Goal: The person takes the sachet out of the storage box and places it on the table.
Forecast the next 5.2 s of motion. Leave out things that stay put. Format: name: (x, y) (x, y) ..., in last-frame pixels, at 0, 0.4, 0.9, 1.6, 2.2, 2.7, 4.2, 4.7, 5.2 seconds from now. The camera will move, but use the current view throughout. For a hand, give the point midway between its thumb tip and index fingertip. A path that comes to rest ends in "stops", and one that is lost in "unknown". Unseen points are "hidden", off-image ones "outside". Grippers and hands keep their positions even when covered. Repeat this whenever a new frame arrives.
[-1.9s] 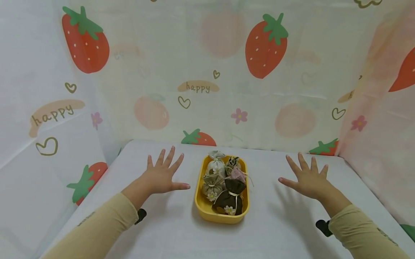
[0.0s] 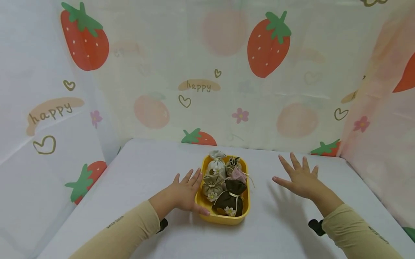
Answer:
dark brown sachet: (230, 199) (230, 199) (230, 199) (230, 199) (230, 199) (229, 201) (233, 197) (241, 183) (253, 170)
right hand: (269, 164) (263, 163) (252, 163) (238, 181) (235, 184) (232, 184) (238, 181) (247, 170) (259, 158)

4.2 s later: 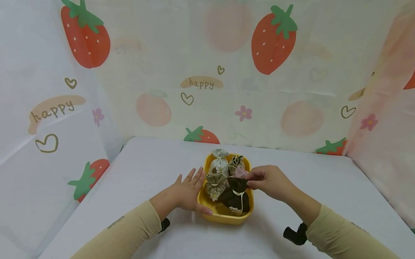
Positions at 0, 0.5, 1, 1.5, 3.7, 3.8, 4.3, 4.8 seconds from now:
dark brown sachet: (236, 196) (244, 183) (256, 170) (268, 165) (269, 175) stops
right hand: (241, 180) (250, 169) (263, 157) (273, 153) (274, 160) (274, 159) (270, 157) (262, 156)

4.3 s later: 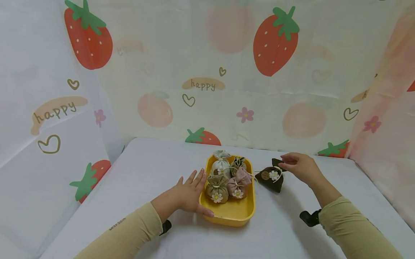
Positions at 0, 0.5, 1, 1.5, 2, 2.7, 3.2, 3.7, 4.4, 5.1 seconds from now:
pink sachet: (238, 185) (238, 185) (238, 185) (238, 185) (238, 185) (238, 185) (237, 186) (237, 186) (241, 182) (244, 176)
right hand: (272, 159) (264, 158) (255, 160) (248, 164) (243, 172) (239, 177) (238, 180) (239, 178) (243, 172) (248, 166)

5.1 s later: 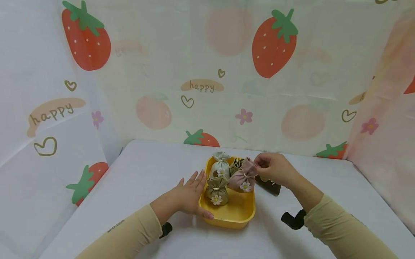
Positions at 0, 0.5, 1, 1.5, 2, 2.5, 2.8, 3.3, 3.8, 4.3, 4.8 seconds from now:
pink sachet: (244, 178) (258, 172) (268, 170) (284, 170) (294, 172) (298, 176) (298, 179) (296, 183) stops
right hand: (248, 167) (258, 160) (268, 157) (283, 157) (293, 159) (297, 162) (297, 165) (293, 169) stops

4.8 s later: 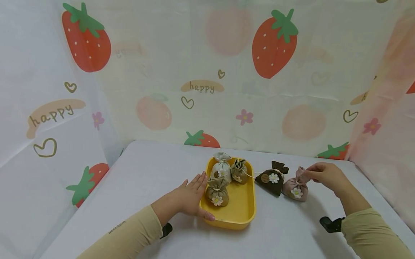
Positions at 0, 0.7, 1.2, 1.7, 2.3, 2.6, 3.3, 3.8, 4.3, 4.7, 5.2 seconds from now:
right hand: (294, 169) (291, 160) (277, 156) (256, 155) (238, 161) (232, 163) (222, 168) (220, 170) (219, 174) stops

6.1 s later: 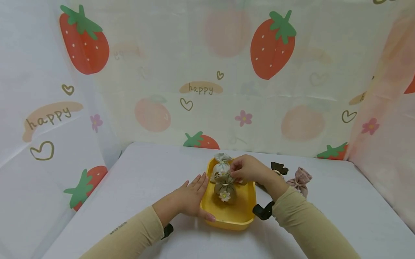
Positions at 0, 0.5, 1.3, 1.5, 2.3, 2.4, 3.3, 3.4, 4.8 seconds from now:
olive sachet with daisy: (224, 188) (234, 180) (256, 176) (266, 176) (296, 184) (299, 185) (323, 192) (323, 192) (317, 195)
right hand: (227, 173) (236, 165) (259, 160) (266, 159) (300, 166) (304, 168) (325, 176) (325, 176) (314, 180)

